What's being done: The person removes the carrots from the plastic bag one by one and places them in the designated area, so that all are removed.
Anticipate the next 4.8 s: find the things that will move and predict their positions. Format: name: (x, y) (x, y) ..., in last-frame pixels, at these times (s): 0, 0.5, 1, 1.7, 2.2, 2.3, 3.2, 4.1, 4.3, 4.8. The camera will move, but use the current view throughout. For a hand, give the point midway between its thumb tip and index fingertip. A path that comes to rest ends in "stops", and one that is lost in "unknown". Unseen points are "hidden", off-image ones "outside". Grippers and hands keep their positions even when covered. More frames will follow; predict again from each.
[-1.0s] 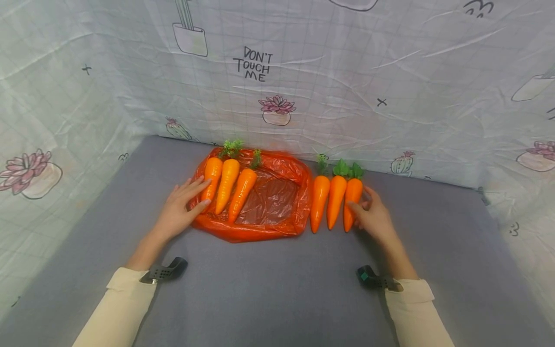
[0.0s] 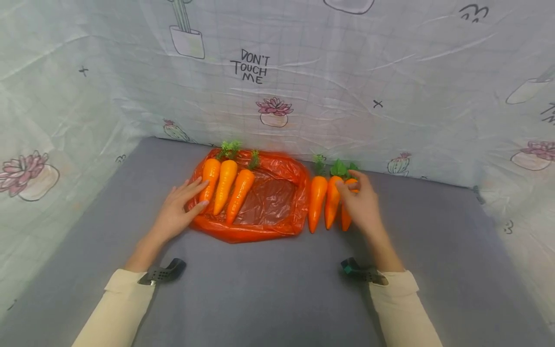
orange carrot: (240, 192) (240, 192) (240, 192) (240, 192) (240, 192) (240, 193) (242, 192) (256, 184) (266, 183) (288, 184)
right hand: (342, 176) (304, 173) (269, 179) (244, 183) (238, 182) (238, 182) (244, 182) (259, 172) (267, 171) (291, 171)

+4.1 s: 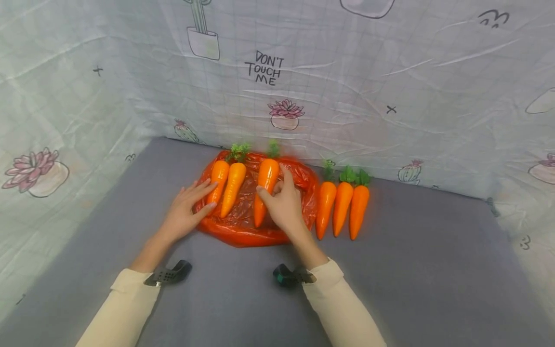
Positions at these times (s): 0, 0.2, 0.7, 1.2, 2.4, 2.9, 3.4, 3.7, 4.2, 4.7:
orange carrot: (265, 187) (275, 186) (297, 187) (324, 188) (371, 203) (377, 208) (376, 211) stops
right hand: (268, 175) (277, 174) (301, 175) (327, 177) (375, 193) (383, 198) stops

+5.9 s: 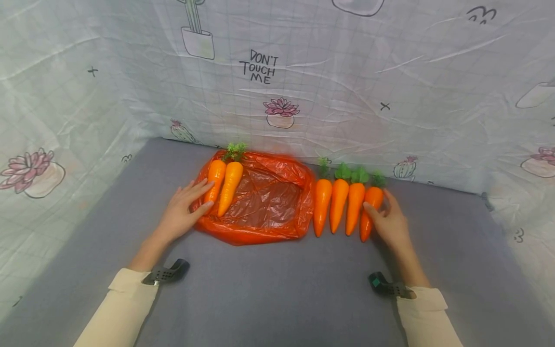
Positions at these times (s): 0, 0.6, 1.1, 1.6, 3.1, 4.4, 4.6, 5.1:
right hand: (376, 196) (380, 200) (379, 199) (381, 198) (342, 179) (260, 179) (252, 179) (240, 184)

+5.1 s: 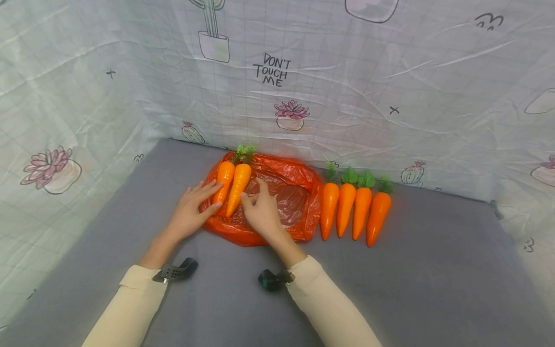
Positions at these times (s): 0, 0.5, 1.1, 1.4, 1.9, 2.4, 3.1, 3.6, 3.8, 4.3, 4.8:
yellow-orange carrot: (238, 187) (238, 187) (239, 187) (239, 187) (239, 187) (242, 188) (250, 183) (273, 181) (287, 180) (314, 180) (342, 186)
right hand: (247, 186) (240, 184) (239, 184) (238, 185) (238, 185) (242, 185) (251, 182) (275, 179) (288, 179) (316, 181) (344, 186)

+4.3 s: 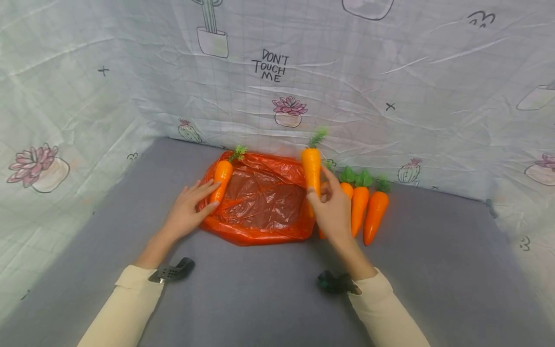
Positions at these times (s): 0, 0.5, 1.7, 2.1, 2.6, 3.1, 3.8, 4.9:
yellow-orange carrot: (312, 176) (341, 181) (408, 198) (412, 207) (402, 213) (398, 215) (392, 216) (393, 217)
right hand: (315, 177) (342, 182) (415, 201) (419, 210) (409, 215) (404, 217) (399, 217) (394, 218)

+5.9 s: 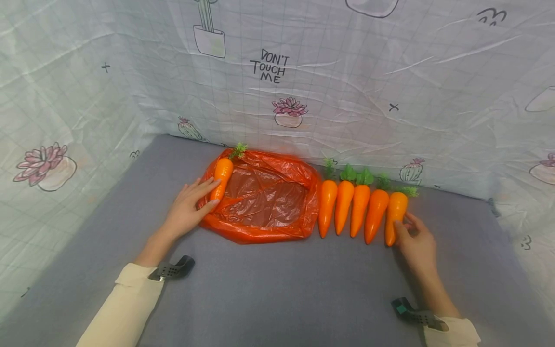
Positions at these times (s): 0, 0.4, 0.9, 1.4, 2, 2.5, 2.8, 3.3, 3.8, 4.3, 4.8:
right hand: (403, 217) (407, 215) (400, 210) (365, 194) (325, 185) (293, 184) (281, 187) (269, 185) (257, 182) (249, 179) (242, 177)

